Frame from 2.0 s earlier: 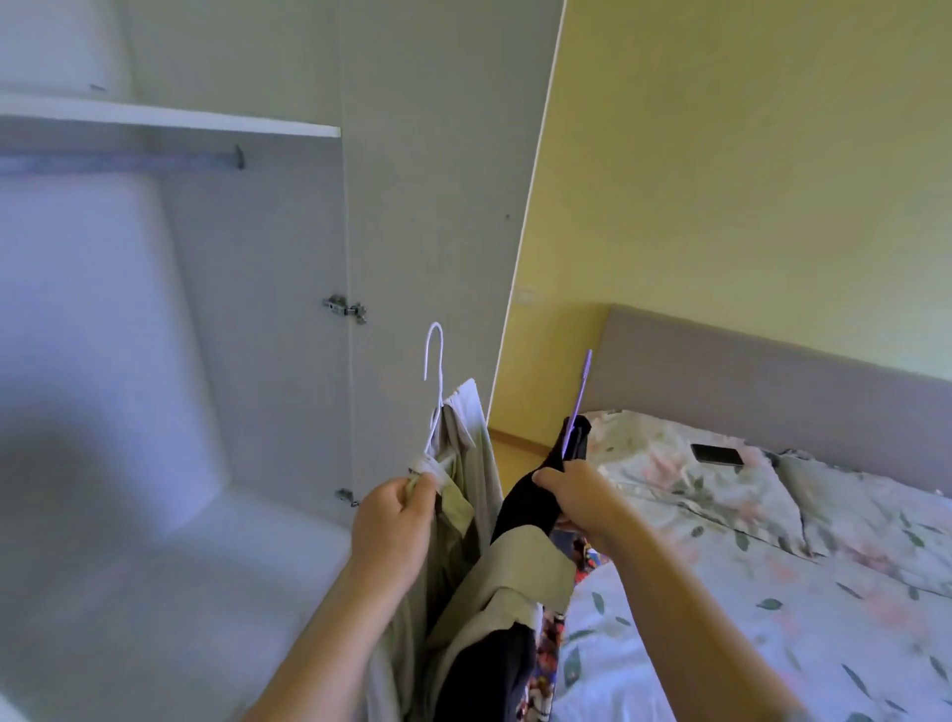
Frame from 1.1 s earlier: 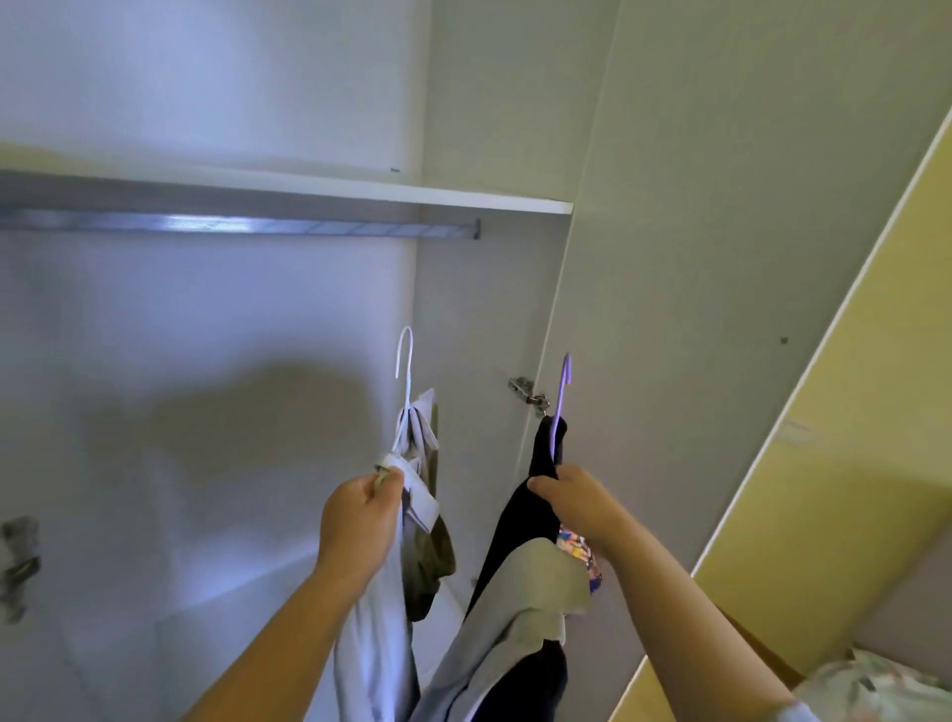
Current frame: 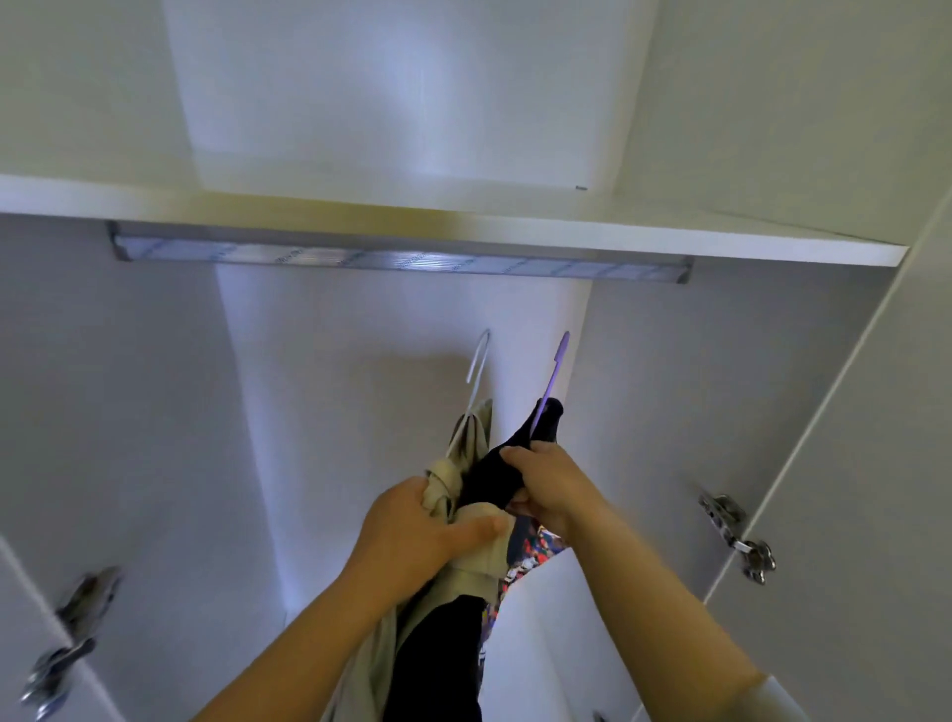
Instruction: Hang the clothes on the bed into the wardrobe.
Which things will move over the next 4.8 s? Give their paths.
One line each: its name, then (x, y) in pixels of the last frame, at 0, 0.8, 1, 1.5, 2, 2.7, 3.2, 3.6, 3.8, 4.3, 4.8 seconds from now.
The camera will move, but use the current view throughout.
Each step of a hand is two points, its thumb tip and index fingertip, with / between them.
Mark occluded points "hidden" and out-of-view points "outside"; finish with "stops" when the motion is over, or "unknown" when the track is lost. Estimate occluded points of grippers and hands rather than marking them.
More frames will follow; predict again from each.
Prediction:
beige shirt on white hanger: (424, 595) (433, 517) (420, 522) (395, 531) (362, 586) (415, 585) (457, 551) (484, 529) (494, 523) (490, 534) (460, 571)
black sweatshirt with colorful sleeves on purple hanger: (469, 595) (480, 558) (474, 560) (464, 561) (509, 572) (580, 530) (617, 482) (638, 448) (639, 441) (652, 433) (681, 428)
left hand: (504, 520)/(433, 522) (445, 507)/(417, 506) (435, 509)/(405, 508) (414, 508)/(363, 512) (387, 472)/(369, 505) (420, 467)/(416, 501) (467, 439)/(457, 474) (504, 416)/(495, 445) (513, 417)/(505, 445) (514, 431)/(505, 460) (493, 440)/(470, 462)
right hand: (503, 453)/(501, 459) (537, 434)/(534, 407) (535, 445)/(532, 408) (512, 446)/(521, 462) (577, 464)/(591, 491) (586, 432)/(575, 440) (623, 357)/(610, 362) (641, 325)/(626, 331) (629, 322)/(615, 330) (620, 336)/(620, 322) (567, 445)/(562, 445)

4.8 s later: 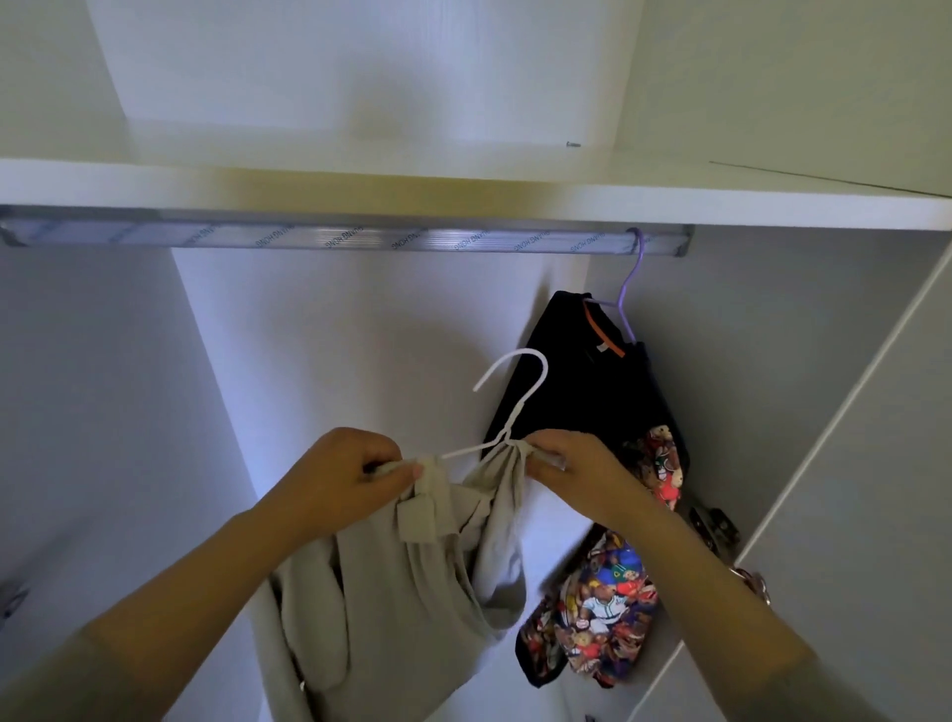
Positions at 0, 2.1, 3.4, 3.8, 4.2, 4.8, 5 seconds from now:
beige shirt on white hanger: (402, 595) (546, 495) (596, 523) (596, 523) hidden hidden hidden
left hand: (415, 459)/(375, 490) (418, 418)/(419, 408) (236, 583)/(240, 563) outside unknown
right hand: (521, 462)/(517, 461) (585, 317)/(581, 331) (357, 575)/(342, 556) (271, 714)/(243, 712) outside unknown

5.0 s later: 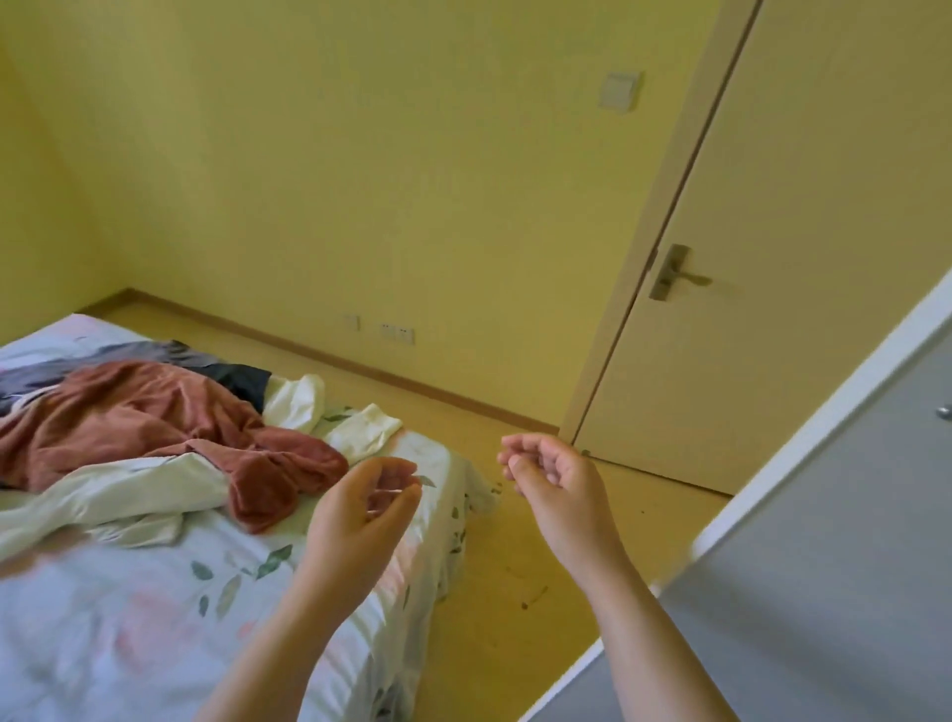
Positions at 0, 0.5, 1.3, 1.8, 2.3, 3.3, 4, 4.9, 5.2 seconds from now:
left hand: (418, 490)/(419, 473) (342, 363)/(341, 350) (357, 277)/(357, 266) (436, 212)/(435, 206) (396, 178)/(394, 171) (251, 152)/(246, 147) (114, 188)/(110, 182) (31, 237)/(25, 230) (9, 255)/(2, 252)
right hand: (512, 452)/(501, 441) (398, 333)/(388, 328) (403, 265)/(396, 260) (459, 207)/(454, 203) (417, 169)/(414, 163) (260, 137)/(255, 132) (104, 166)/(96, 163) (11, 220)/(5, 225) outside

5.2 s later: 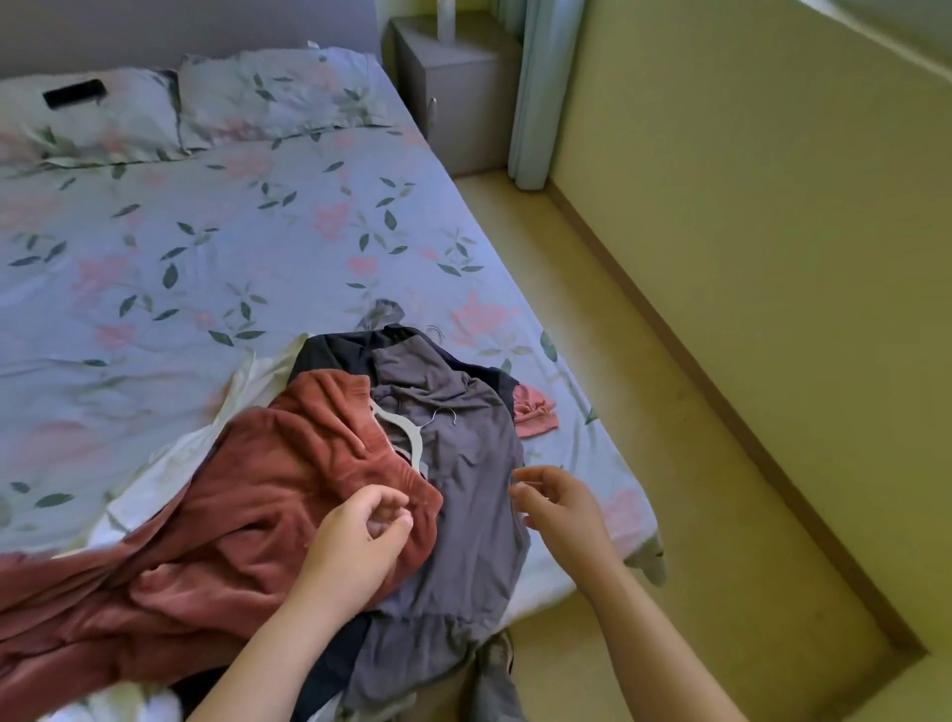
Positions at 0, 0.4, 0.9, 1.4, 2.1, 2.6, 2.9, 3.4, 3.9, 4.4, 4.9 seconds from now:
rust-red velour pants on hanger: (231, 536) (231, 536) (249, 520) (261, 519) (264, 534) (266, 549) (231, 565) (228, 526) (174, 608) outside outside
dark gray T-shirt on wire hanger: (461, 499) (461, 499) (461, 499) (468, 486) (464, 502) (468, 477) (452, 463) (435, 392) (437, 363) outside hidden
left hand: (407, 518)/(412, 509) (463, 465)/(457, 454) (444, 470)/(428, 465) (441, 469)/(419, 462) (435, 475)/(429, 465) (405, 435)/(405, 445) (350, 375)/(358, 417) (108, 281)/(162, 362) unknown
right hand: (516, 487)/(511, 478) (553, 448)/(548, 440) (533, 486)/(526, 480) (538, 514)/(538, 516) (527, 512)/(522, 522) (523, 414)/(507, 420) (501, 338)/(482, 347) (444, 82)/(395, 105) unknown

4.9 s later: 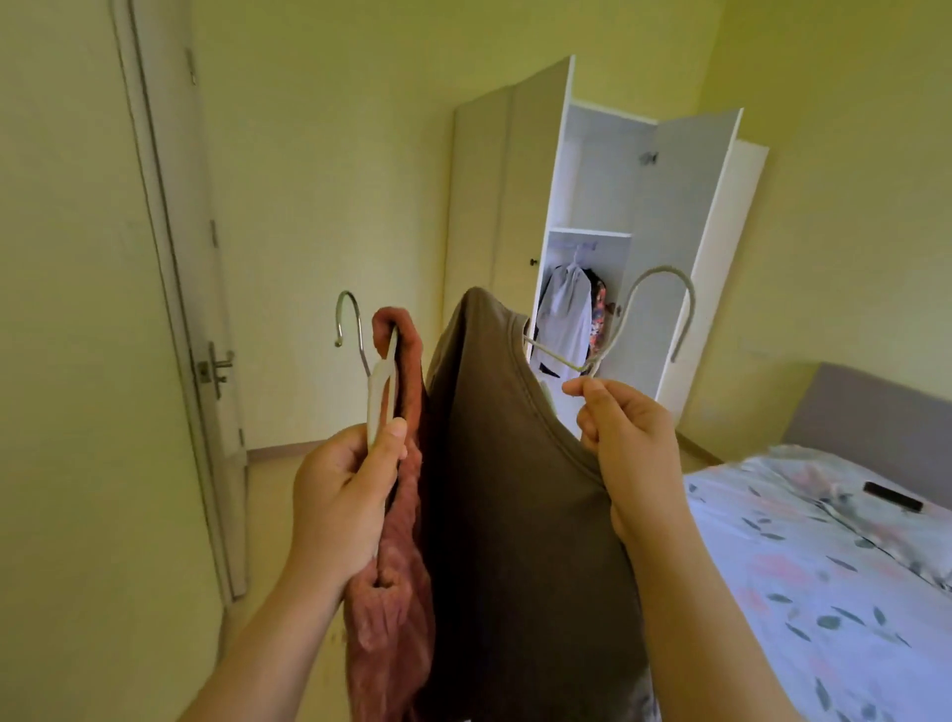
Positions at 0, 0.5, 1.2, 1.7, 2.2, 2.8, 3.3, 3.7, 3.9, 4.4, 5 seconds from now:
rust-red velour pants on hanger: (390, 588) (390, 511) (280, 438) (296, 395) (315, 369) (355, 335) (406, 322) (439, 321) (449, 325) (496, 337) (539, 332)
dark gray T-shirt on wire hanger: (528, 543) (484, 489) (412, 435) (409, 422) (409, 396) (427, 367) (464, 355) (480, 345) (484, 344) (521, 362) (564, 349)
left hand: (395, 420)/(409, 468) (384, 382)/(401, 416) (294, 360)/(295, 383) (308, 345)/(307, 360) (331, 329)/(332, 340) (381, 306)/(377, 315) (434, 301)/(426, 308) (468, 305)/(460, 311) (479, 311)/(471, 316) (528, 321)/(521, 327) (566, 314)/(560, 323)
right hand: (594, 385)/(563, 392) (517, 360)/(496, 365) (416, 327)/(409, 334) (413, 333)/(415, 342) (419, 320)/(421, 328) (450, 302)/(445, 303) (492, 299)/(483, 302) (511, 300)/(508, 303) (517, 305)/(514, 308) (566, 322)/(567, 325) (603, 310)/(600, 311)

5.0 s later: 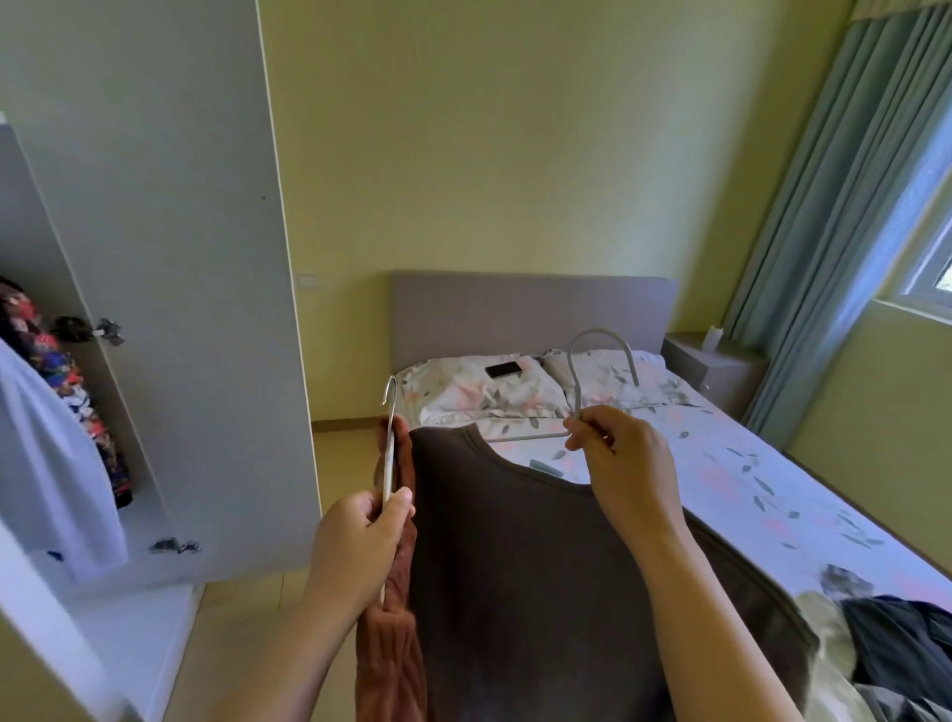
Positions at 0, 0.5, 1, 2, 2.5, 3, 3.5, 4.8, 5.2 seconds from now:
rust-red velour pants on hanger: (390, 618) (341, 529) (253, 496) (99, 512) outside outside outside outside outside
dark gray T-shirt on wire hanger: (558, 595) (476, 500) (352, 434) (203, 391) (62, 404) outside outside outside outside
left hand: (404, 481)/(409, 519) (334, 435)/(339, 466) (219, 413)/(239, 437) outside/(12, 484) outside outside outside outside outside
right hand: (578, 417)/(563, 424) (467, 358)/(461, 368) (334, 324)/(325, 328) (121, 314)/(139, 327) outside outside outside outside outside

